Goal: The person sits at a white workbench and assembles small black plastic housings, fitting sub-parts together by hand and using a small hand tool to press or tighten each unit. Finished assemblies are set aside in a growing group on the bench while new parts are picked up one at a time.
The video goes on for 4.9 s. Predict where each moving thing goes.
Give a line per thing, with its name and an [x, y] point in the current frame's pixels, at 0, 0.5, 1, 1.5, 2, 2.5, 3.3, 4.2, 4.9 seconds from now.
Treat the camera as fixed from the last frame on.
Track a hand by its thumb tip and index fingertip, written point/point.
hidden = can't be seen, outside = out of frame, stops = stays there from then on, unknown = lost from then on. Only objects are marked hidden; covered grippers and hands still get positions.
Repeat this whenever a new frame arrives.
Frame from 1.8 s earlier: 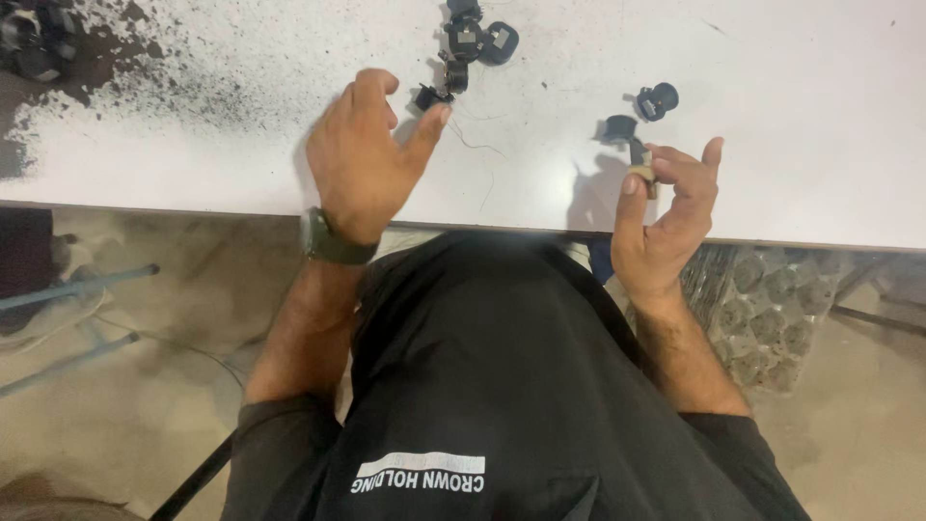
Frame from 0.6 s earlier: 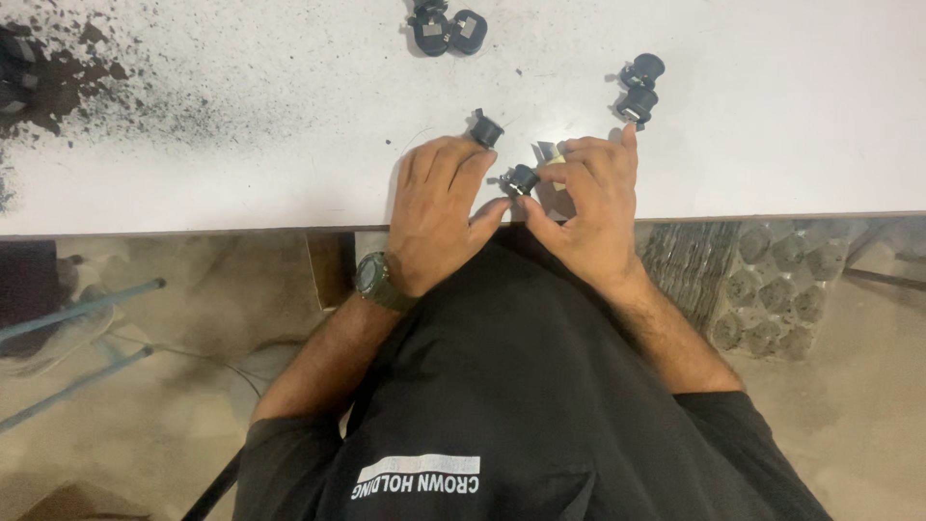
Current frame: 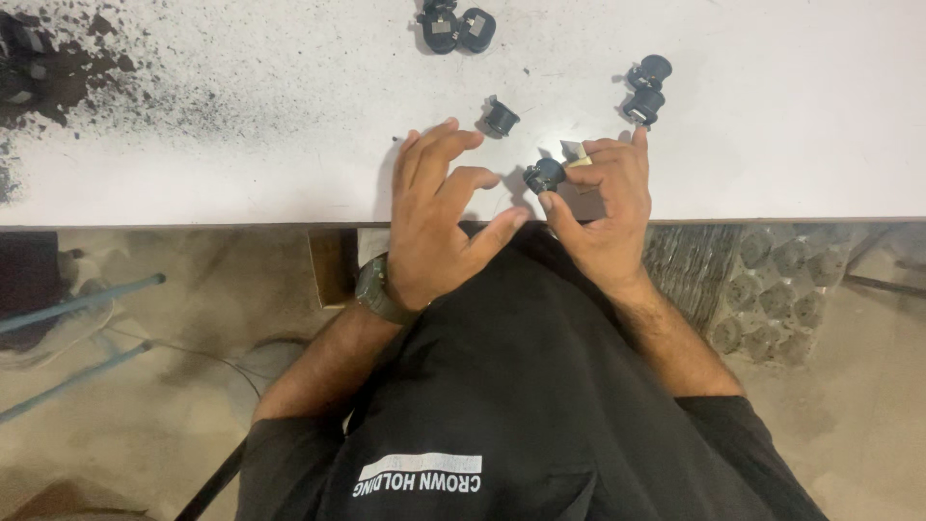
small blade tool with taped handle: [574, 155] [560, 170] [553, 229] [547, 229] [542, 231] [542, 233] [545, 162] [536, 165] [538, 238]
black spool-shaped housing: [546, 175] [527, 185] [525, 188] [527, 184] [521, 186] [523, 186] [515, 183] [502, 190] [520, 198]
left hand: [513, 212]/[490, 184] [495, 224]/[483, 212] [517, 213]/[507, 191] [506, 207]/[504, 201] [502, 203]/[498, 197] [504, 204]/[504, 196] [487, 196]/[489, 182] [478, 197]/[470, 190] [502, 214]/[492, 206]
right hand: [545, 194]/[572, 179] [528, 205]/[552, 187] [540, 222]/[551, 209] [536, 212]/[539, 205] [528, 219]/[531, 210] [533, 215]/[532, 211] [515, 206]/[528, 172] [510, 216]/[520, 179] [525, 226]/[527, 218]

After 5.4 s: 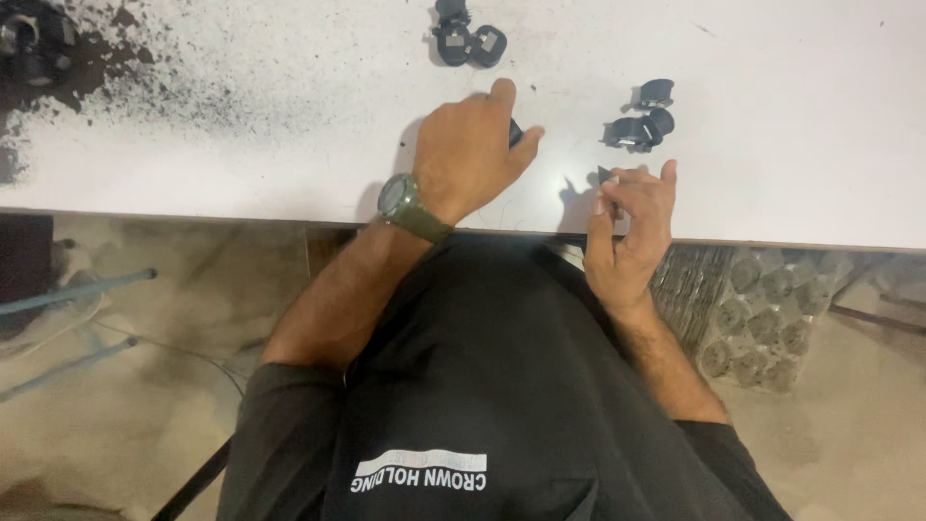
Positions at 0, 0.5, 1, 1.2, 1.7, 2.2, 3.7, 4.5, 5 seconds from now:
small blade tool with taped handle: [608, 184] [542, 166] [527, 163] [526, 165] [533, 164] [539, 166] [532, 234] [531, 239] [525, 243]
black spool-shaped housing: [514, 133] [485, 184] [500, 188] [503, 192] [505, 185] [510, 181] [511, 188] [511, 193] [503, 194]
left hand: [538, 137]/[503, 110] [479, 204]/[475, 179] [493, 206]/[493, 172] [497, 210]/[509, 178] [496, 217]/[496, 208] [491, 214]/[491, 192] [495, 202]/[492, 194] [499, 210]/[493, 209] [485, 212]/[483, 206]
right hand: [606, 204]/[608, 190] [514, 225]/[524, 183] [512, 211]/[515, 179] [512, 213]/[519, 181] [515, 206]/[522, 175] [511, 204]/[529, 177] [521, 220]/[524, 212] [521, 228]/[522, 217] [517, 234]/[520, 228]

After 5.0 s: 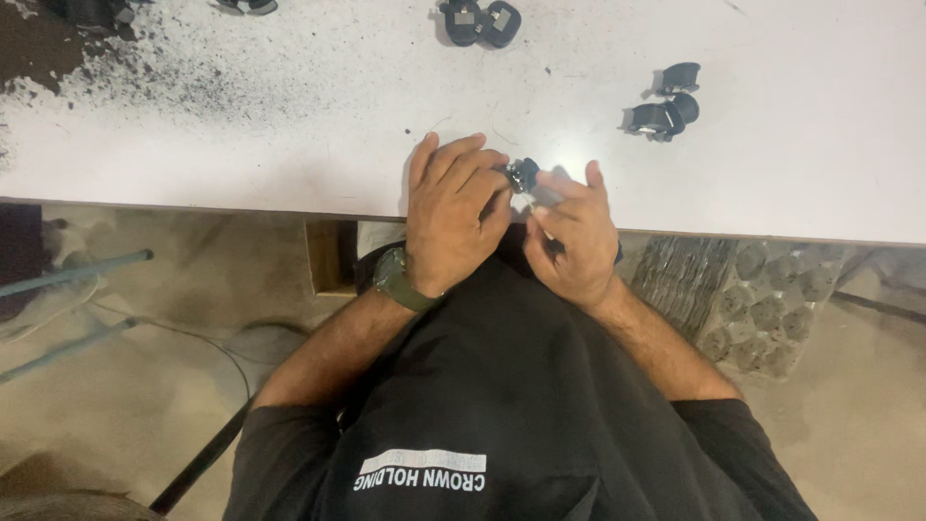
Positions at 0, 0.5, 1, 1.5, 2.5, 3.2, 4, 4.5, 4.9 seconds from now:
small blade tool with taped handle: [543, 226] [539, 228] [559, 148] [548, 160] [547, 223] [545, 234] [584, 167] [585, 153] [580, 168]
black spool-shaped housing: [522, 175] [520, 178] [519, 180] [518, 185] [527, 196] [529, 194] [622, 80] stops
black spool-shaped housing: [501, 23] [501, 23] [501, 23] [501, 23] [501, 23] [501, 23] [506, 34] [554, 194] [552, 191]
left hand: [502, 193]/[501, 187] [494, 198]/[499, 187] [495, 200]/[490, 166] [486, 196]/[489, 189] [507, 203]/[495, 196] [510, 205]/[500, 201] [492, 38]/[482, 9] [528, 207]/[540, 176] [519, 205]/[524, 193]
right hand: [534, 216]/[539, 211] [528, 205]/[528, 203] [528, 206]/[543, 162] [515, 204]/[531, 176] [538, 226]/[552, 208] [538, 227]/[538, 217] [584, 189]/[579, 181] [553, 212]/[566, 169] [543, 209]/[563, 182]

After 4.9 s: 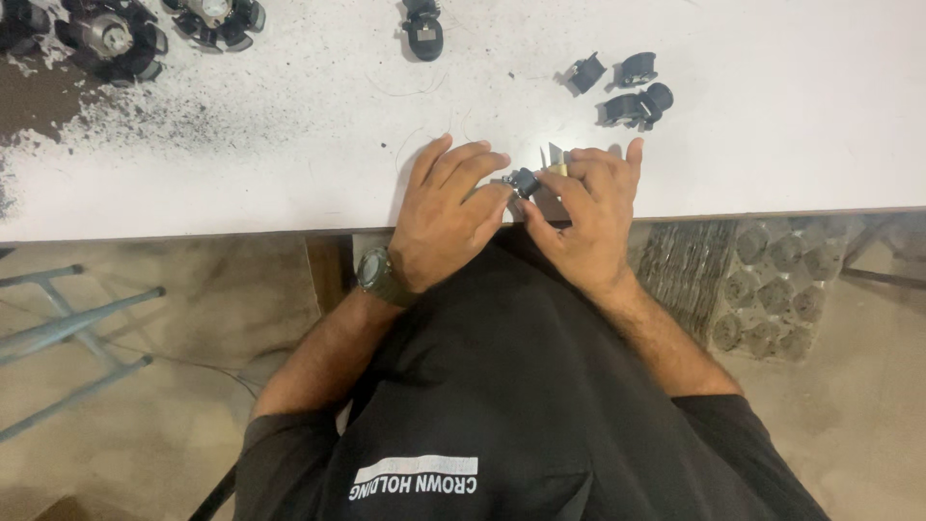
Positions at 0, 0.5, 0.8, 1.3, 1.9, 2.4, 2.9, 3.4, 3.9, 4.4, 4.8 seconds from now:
small blade tool with taped handle: [558, 162] [543, 221] [540, 222] [544, 232] [541, 229] [548, 149] [547, 164] [544, 168] [547, 163] [544, 224] [548, 230]
left hand: [500, 204]/[503, 191] [501, 207]/[503, 199] [506, 208]/[507, 203] [501, 203]/[497, 198] [497, 203]/[502, 194] [507, 191]/[509, 162] [503, 199]/[504, 188] [505, 206]/[504, 196] [491, 194]/[483, 190] [507, 200]/[495, 194] [508, 203]/[496, 197]
right hand: [527, 206]/[542, 178] [531, 217]/[537, 204] [529, 217]/[532, 205] [532, 218]/[537, 214] [530, 209]/[524, 207] [529, 197]/[536, 165] [528, 208]/[535, 184] [523, 215]/[536, 187] [527, 206]/[535, 182] [533, 214]/[536, 203] [534, 215]/[532, 207]

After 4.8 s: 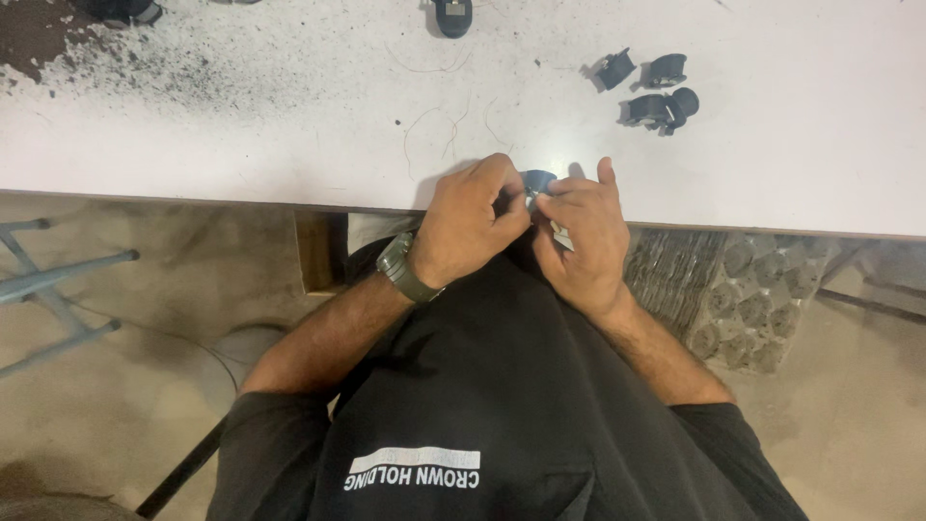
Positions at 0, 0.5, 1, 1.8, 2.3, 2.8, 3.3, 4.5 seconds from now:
small blade tool with taped handle: [557, 230] [617, 155] [550, 160] [541, 158] [629, 165] [543, 218] [534, 224] [529, 235]
black spool-shaped housing: [537, 184] [622, 111] stops
black spool-shaped housing: [454, 16] [454, 16] [508, 175] [513, 186] [515, 186] [512, 191] stops
left hand: [520, 199]/[508, 192] [482, 20]/outside [518, 199]/[500, 150] [502, 205]/[488, 196] [509, 213]/[498, 198] [498, 208]/[493, 197] [494, 212]/[493, 199] [484, 213]/[485, 213]
right hand: [543, 214]/[544, 206] [615, 168]/[625, 150] [541, 217]/[536, 178] [512, 206]/[532, 174] [607, 188]/[613, 179] [535, 226]/[556, 208] [524, 223]/[532, 209] [515, 227]/[522, 220]

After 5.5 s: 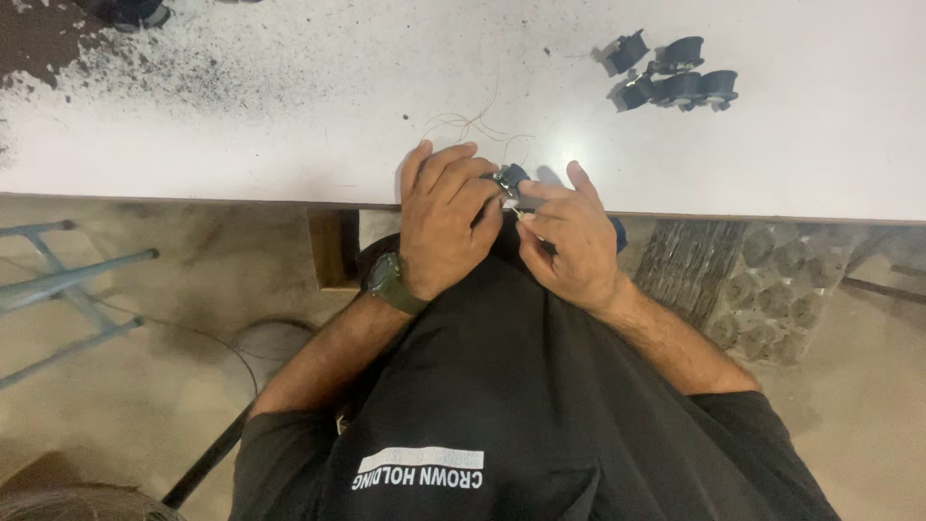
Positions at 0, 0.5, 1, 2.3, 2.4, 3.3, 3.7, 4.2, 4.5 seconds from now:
small blade tool with taped handle: [528, 221] [528, 216] [556, 154] [546, 155] [545, 154] [541, 159] [551, 154] [561, 218] [561, 221]
black spool-shaped housing: [512, 181] [514, 174] [526, 184] [526, 185] [523, 187] [522, 190] [523, 184] [537, 173] [536, 173]
left hand: [495, 198]/[496, 192] [493, 201]/[492, 195] [504, 188]/[514, 168] [508, 195]/[508, 179] [510, 198]/[510, 173] [503, 188]/[500, 177] [501, 194]/[491, 188] [519, 190]/[507, 184] [519, 190]/[507, 184]
right hand: [524, 222]/[529, 220] [526, 204]/[523, 204] [536, 209]/[541, 171] [525, 205]/[535, 172] [523, 204]/[533, 170] [522, 208]/[531, 177] [530, 206]/[537, 173] [550, 205]/[551, 192] [548, 204]/[548, 195]

